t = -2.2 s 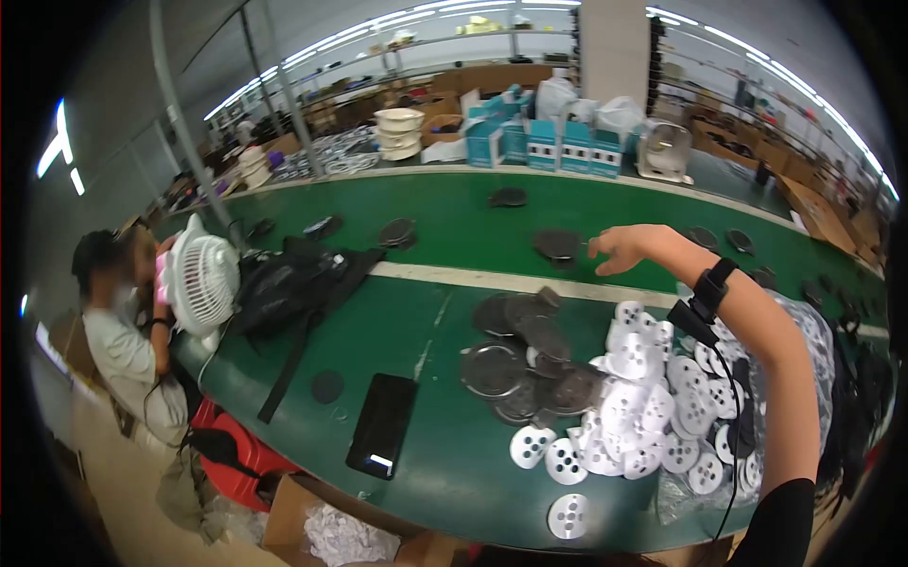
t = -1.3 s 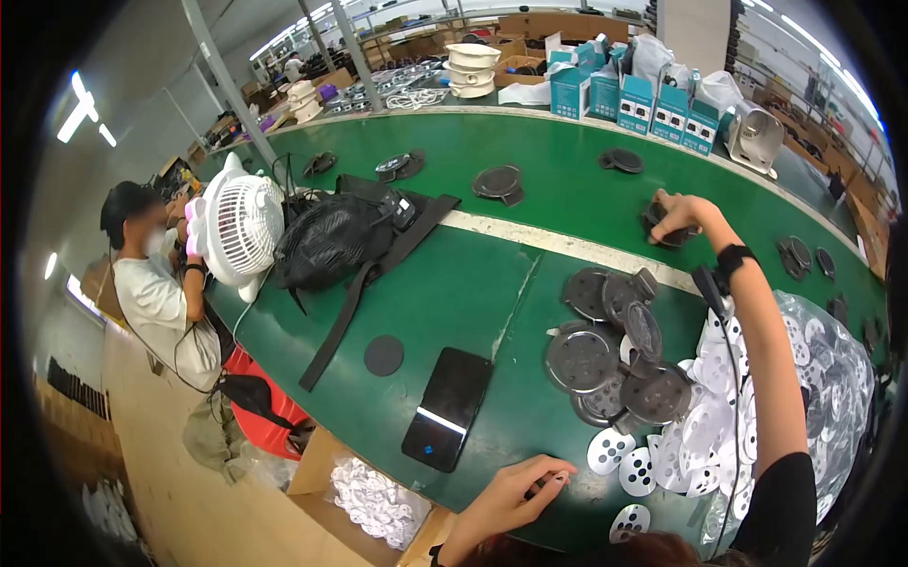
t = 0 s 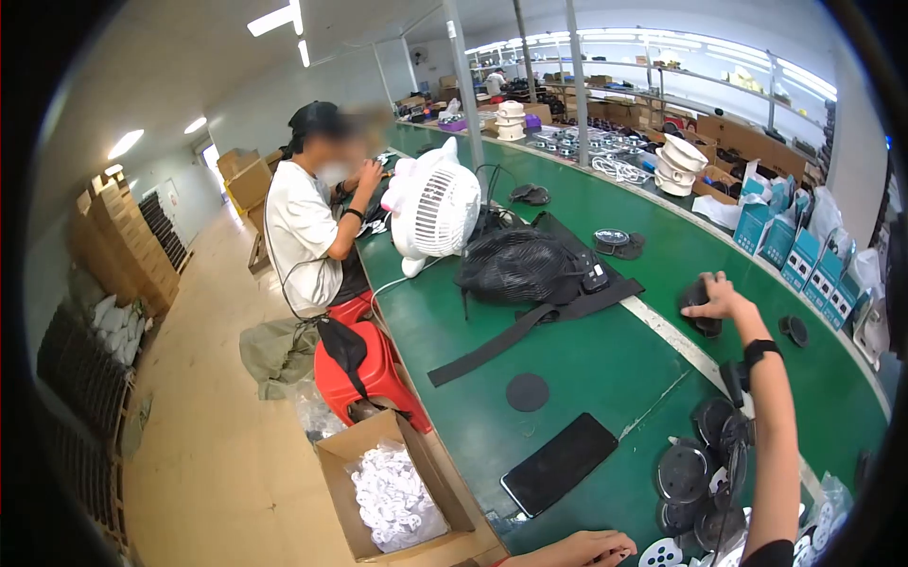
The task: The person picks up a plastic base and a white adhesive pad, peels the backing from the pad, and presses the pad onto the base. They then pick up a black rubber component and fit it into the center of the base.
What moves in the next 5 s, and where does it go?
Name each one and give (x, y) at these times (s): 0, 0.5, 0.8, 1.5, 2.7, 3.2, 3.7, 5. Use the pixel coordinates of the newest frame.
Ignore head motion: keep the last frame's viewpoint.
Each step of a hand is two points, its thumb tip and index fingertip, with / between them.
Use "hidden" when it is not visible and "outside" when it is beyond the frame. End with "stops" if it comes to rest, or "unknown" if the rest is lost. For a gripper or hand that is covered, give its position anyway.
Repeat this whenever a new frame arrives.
round dark translucent plastic base: (698, 302) (703, 311) (696, 312) (763, 451) hidden hidden hidden outside
round dark translucent plastic base: (707, 320) (705, 325) (699, 331) (753, 486) (755, 449) stops
bunch of white backing papers: outside outside outside outside outside outside outside (310, 468)
left hand: (630, 557)/(631, 556) (631, 554)/(633, 551) (624, 554)/(635, 548) (631, 564)/(638, 561) outside outside/(753, 560) outside (274, 459)/(292, 437)
right hand: (688, 315)/(708, 276) (700, 299)/(721, 293) (699, 304)/(709, 302) (780, 448)/(784, 444) unknown

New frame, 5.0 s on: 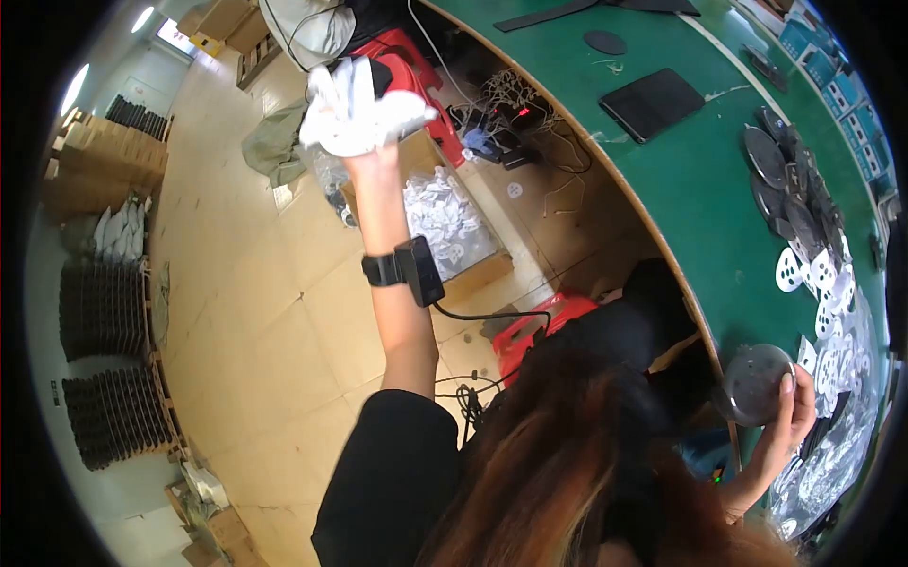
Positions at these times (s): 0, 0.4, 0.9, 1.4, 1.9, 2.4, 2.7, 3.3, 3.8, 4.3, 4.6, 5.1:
round dark translucent plastic base: (759, 384) (772, 390) (762, 396) (758, 402) (737, 440) (747, 476) (767, 433) (763, 429) (761, 433) stops
bunch of white backing papers: (360, 112) (376, 222) (399, 218) (418, 218) hidden hidden hidden hidden hidden hidden hidden hidden
bunch of white backing papers: hidden hidden hidden hidden (787, 362) (787, 362) (787, 362) (787, 362) (799, 297) stops
left hand: (316, 101)/(340, 76) (389, 213)/(383, 220) (403, 214)/(390, 214) (420, 231)/(390, 198) (744, 198)/(767, 138) (787, 396)/(836, 333) (799, 353)/(849, 313) (812, 329)/(851, 306) (811, 335)/(833, 313) (771, 361)/(817, 330) (797, 344)/(813, 333) (801, 335)/(799, 319)
right hand: (789, 381)/(789, 369) (802, 392)/(800, 378) (791, 398)/(792, 382) (787, 404)/(787, 391) (760, 446)/(765, 435) (760, 483)/(766, 473) (781, 438)/(785, 425) (780, 429)/(780, 416) (781, 431)/(780, 419) stops

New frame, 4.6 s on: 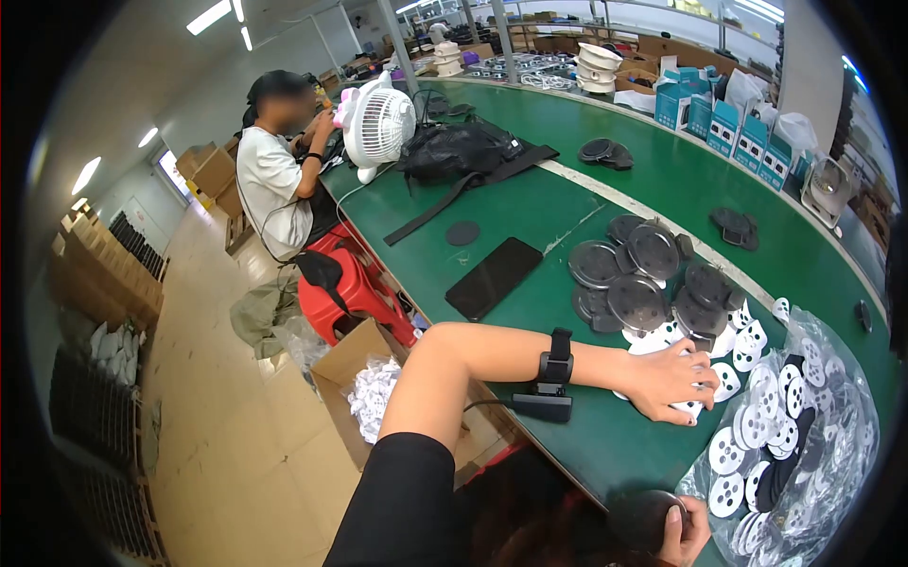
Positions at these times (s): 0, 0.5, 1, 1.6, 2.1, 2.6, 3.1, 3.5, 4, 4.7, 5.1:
round dark translucent plastic base: (653, 522) (644, 527) (639, 527) (657, 516) (675, 502) (681, 501) (666, 503) (680, 501) stops
round dark translucent plastic base: (707, 285) (707, 285) (707, 285) (707, 285) (707, 285) (707, 285) (707, 285) (707, 285) (712, 306) (663, 245) (627, 237)
round dark translucent plastic base: (637, 302) (637, 302) (637, 302) (637, 302) (637, 302) (637, 302) (637, 302) (637, 302) (637, 302) (648, 305) (610, 260)
bunch of white backing papers: (687, 386) (689, 385) (727, 335) (361, 297) (345, 403) (345, 393) (384, 385) hidden hidden hidden hidden
left hand: (685, 426)/(708, 405) (692, 414)/(685, 401) (737, 332)/(722, 334) (318, 275)/(326, 285) (334, 394)/(344, 401) (345, 380)/(346, 390) (325, 370)/(342, 374) (508, 329)/(519, 315) (687, 315)/(736, 309) (633, 314)/(677, 281) (590, 257)/(617, 255)
right hand: (675, 509)/(669, 502) (671, 513)/(670, 502) (667, 517)/(664, 506) (676, 510)/(684, 500) (694, 488)/(700, 478) (701, 493)/(707, 479) (701, 494)/(698, 479) (714, 495)/(708, 480) (718, 502)/(713, 492) (711, 501)/(708, 492) (710, 501)/(707, 490)

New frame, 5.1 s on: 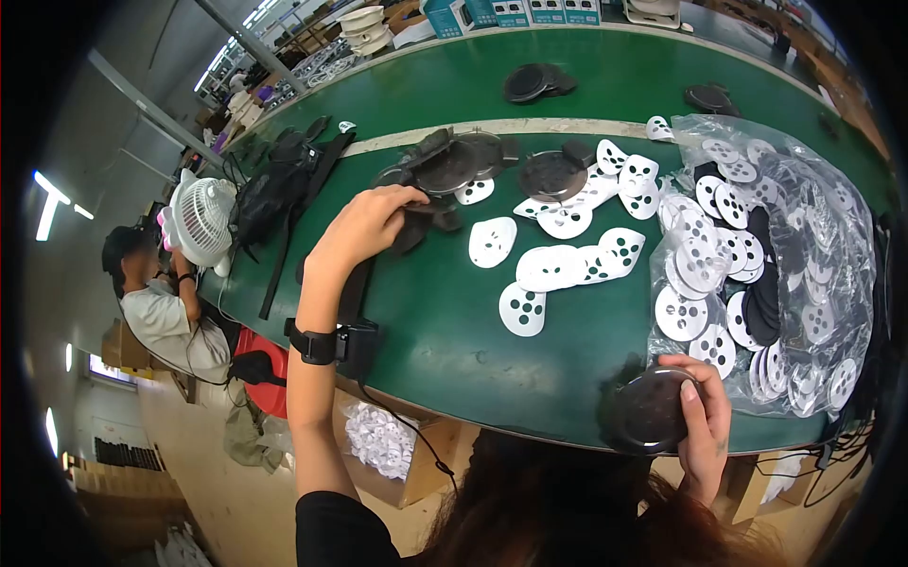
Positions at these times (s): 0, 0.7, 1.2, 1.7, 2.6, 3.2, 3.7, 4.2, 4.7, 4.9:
bunch of white backing papers: (624, 177) (624, 177) (624, 177) (624, 177) (591, 182) (533, 257) (618, 209) (609, 209) stops
curled white backing paper: (346, 126) (346, 126) (346, 126) (346, 126) (346, 126) (346, 126) (346, 126) (346, 126) (346, 126) (388, 125)
white backing paper with holes: (658, 129) (658, 129) (658, 129) (658, 129) (658, 129) (658, 129) (658, 129) (668, 129) (620, 139) (623, 144)
left hand: (398, 220)/(424, 197) (508, 256)/(509, 214) (557, 200)/(560, 169) (539, 200)/(560, 162) (576, 176)/(572, 158) (555, 239)/(548, 206) (648, 202)/(649, 170) (665, 157)/(672, 132) (597, 153)/(611, 153) (486, 93)/(479, 86)

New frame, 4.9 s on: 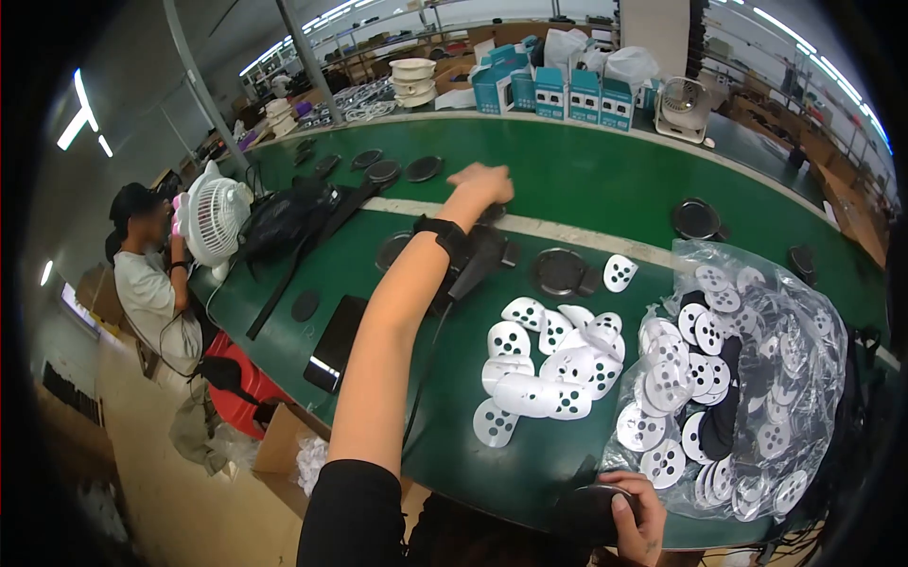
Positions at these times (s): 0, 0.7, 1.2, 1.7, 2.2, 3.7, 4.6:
round dark translucent plastic base: (593, 515) (595, 512) (594, 512) (591, 512) (586, 515) (619, 500) (583, 522)
bunch of white backing papers: (585, 349) (585, 349) (570, 407) (586, 367) (412, 299) hidden hidden
bunch of white backing papers: (512, 340) (512, 340) (512, 340) (512, 340) (512, 340) (512, 340) (531, 382)
curled white backing paper: (432, 208) (641, 309) (590, 359) hidden hidden hidden hidden
left hand: (511, 188)/(506, 178) (614, 333)/(622, 310) (542, 429)/(582, 371) (574, 363)/(575, 343) (394, 227)/(418, 253) (298, 444)/(291, 430) (528, 387)/(542, 381)
right hand: (620, 500)/(611, 489) (618, 498)/(612, 486) (616, 497)/(610, 485) (615, 497)/(610, 485) (615, 498)/(608, 486) (640, 483)/(644, 463) (609, 507)/(606, 495)

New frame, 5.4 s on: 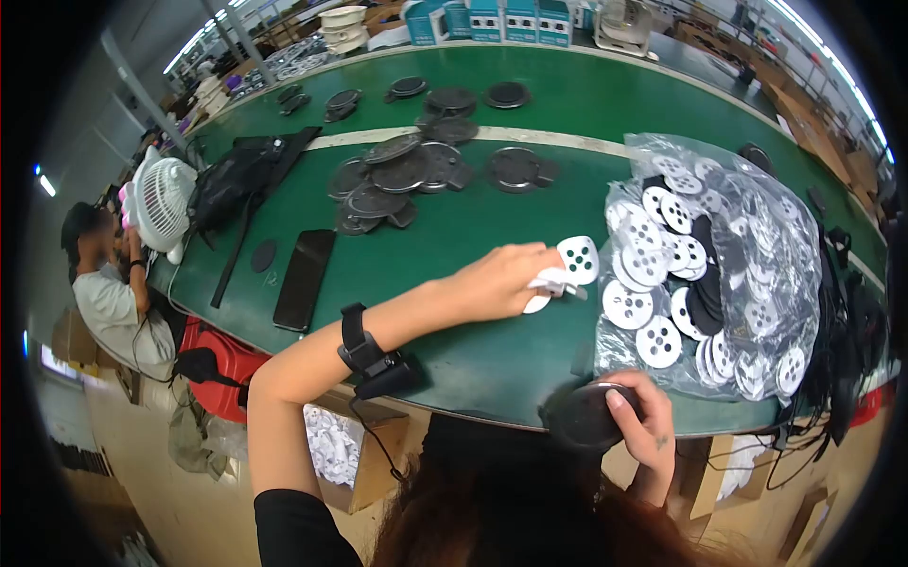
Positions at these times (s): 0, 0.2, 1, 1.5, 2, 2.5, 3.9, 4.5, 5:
round dark translucent plastic base: (592, 415) (594, 415) (619, 398) (541, 321) (546, 280) (586, 230) (574, 235) (554, 246) (549, 286)
bunch of white backing papers: (550, 285) (576, 267) (238, 426) (299, 427) hidden hidden hidden hidden hidden
left hand: (547, 296)/(565, 272) (575, 274)/(592, 244) (245, 418)/(232, 416) (281, 423)/(260, 424) (490, 180)/(477, 140) (523, 195)/(523, 169) (520, 232)/(540, 233) (509, 229)/(529, 239) (508, 257)/(523, 251)
right hand: (612, 396)/(605, 384) (610, 397)/(605, 385) (647, 374)/(641, 353) (562, 321)/(575, 308) (563, 255)/(571, 248) (619, 242)/(621, 217) (624, 227)/(612, 232) (684, 199)/(666, 199) (676, 242)/(693, 232)

